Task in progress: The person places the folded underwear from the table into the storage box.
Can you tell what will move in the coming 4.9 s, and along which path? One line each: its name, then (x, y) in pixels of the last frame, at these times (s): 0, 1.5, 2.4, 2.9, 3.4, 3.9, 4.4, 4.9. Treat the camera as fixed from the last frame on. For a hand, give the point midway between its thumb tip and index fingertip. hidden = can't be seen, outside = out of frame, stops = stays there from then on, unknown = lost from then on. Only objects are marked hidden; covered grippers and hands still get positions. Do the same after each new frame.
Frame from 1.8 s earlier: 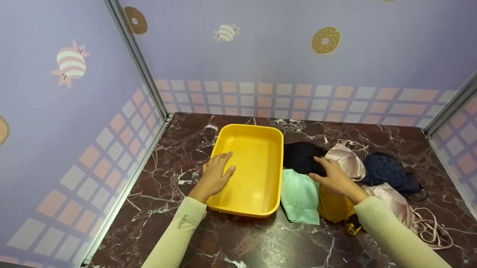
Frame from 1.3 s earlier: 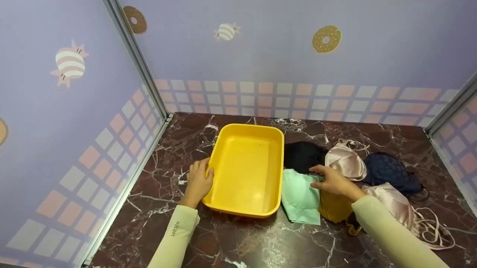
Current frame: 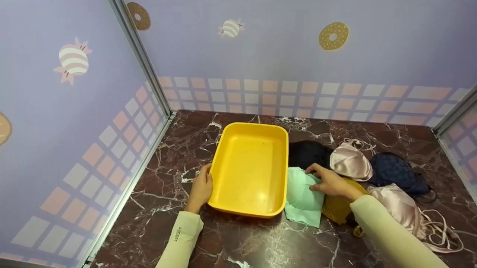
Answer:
mint green bra: (303, 197) (272, 168) (250, 191) stops
right hand: (305, 177) (282, 158) (253, 187) (269, 171) (302, 167) (341, 176) (340, 189) (337, 191)

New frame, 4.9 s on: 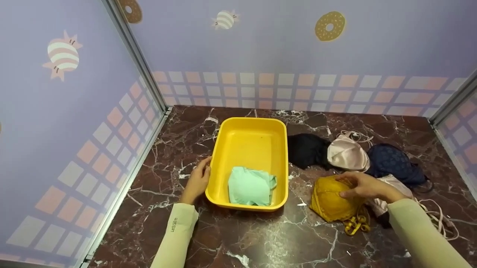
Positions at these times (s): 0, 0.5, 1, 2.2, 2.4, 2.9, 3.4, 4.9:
mustard yellow bra: (336, 199) (333, 199) (332, 198) (326, 157) (315, 154) (261, 166) (246, 185) (249, 185)
right hand: (335, 184) (332, 185) (331, 181) (337, 149) (326, 144) (272, 153) (252, 172) (339, 160)

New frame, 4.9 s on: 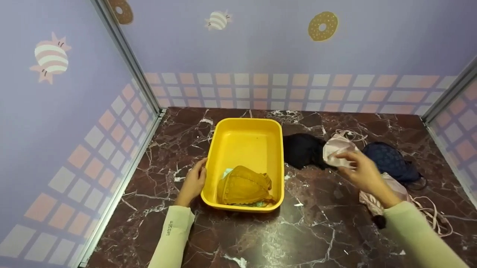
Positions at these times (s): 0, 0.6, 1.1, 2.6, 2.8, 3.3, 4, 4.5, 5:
pink lace-trimmed satin bra: (384, 197) (384, 197) (385, 199) (381, 201) (381, 202) (377, 202) (371, 188) (351, 161) (315, 143)
right hand: (334, 160) (384, 172) (385, 184) (382, 187) (380, 186) (374, 189) (370, 176) (355, 154) (320, 135)

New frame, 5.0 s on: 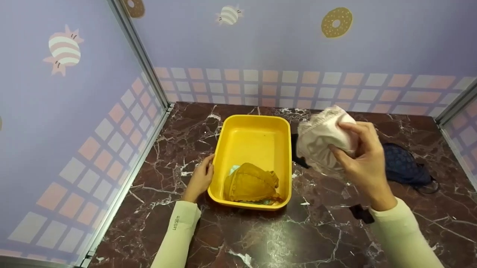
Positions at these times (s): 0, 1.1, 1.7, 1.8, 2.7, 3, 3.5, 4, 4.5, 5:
pink lace-trimmed satin bra: (326, 141) (245, 181) (245, 182) (245, 182) (249, 183) stops
navy blue bra: (403, 164) (403, 164) (403, 164) (403, 164) (403, 164) (403, 164) (394, 159) (397, 168) (396, 171) (405, 161)
right hand: (331, 134) (244, 170) (247, 172) (250, 169) (363, 131) (393, 137) (395, 150) (400, 157) (396, 161) (409, 148)

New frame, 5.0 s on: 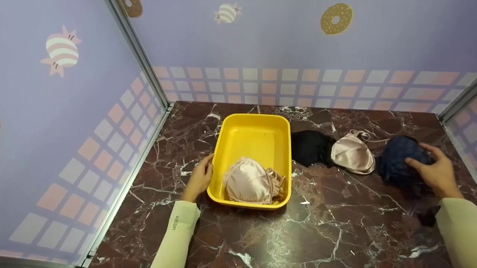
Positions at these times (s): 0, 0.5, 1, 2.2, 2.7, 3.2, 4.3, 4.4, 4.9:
navy blue bra: (403, 161) (421, 131) (414, 96) (253, 110) (247, 135) (249, 150) (254, 148) stops
right hand: (410, 146) (433, 121) (428, 92) (268, 105) (255, 127) (256, 141) (271, 129) (285, 123) (350, 131)

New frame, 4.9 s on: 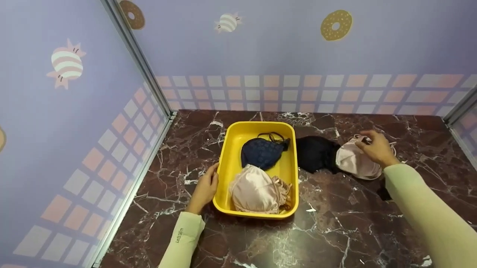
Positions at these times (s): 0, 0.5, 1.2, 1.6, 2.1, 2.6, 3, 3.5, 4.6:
small pink satin bra: (357, 159) (356, 160) (361, 158) (375, 144) (354, 122) (301, 119) (265, 129) (259, 146) (260, 151)
right hand: (355, 135) (355, 153) (368, 152) (380, 137) (359, 122) (308, 119) (268, 125) (261, 138) (300, 129)

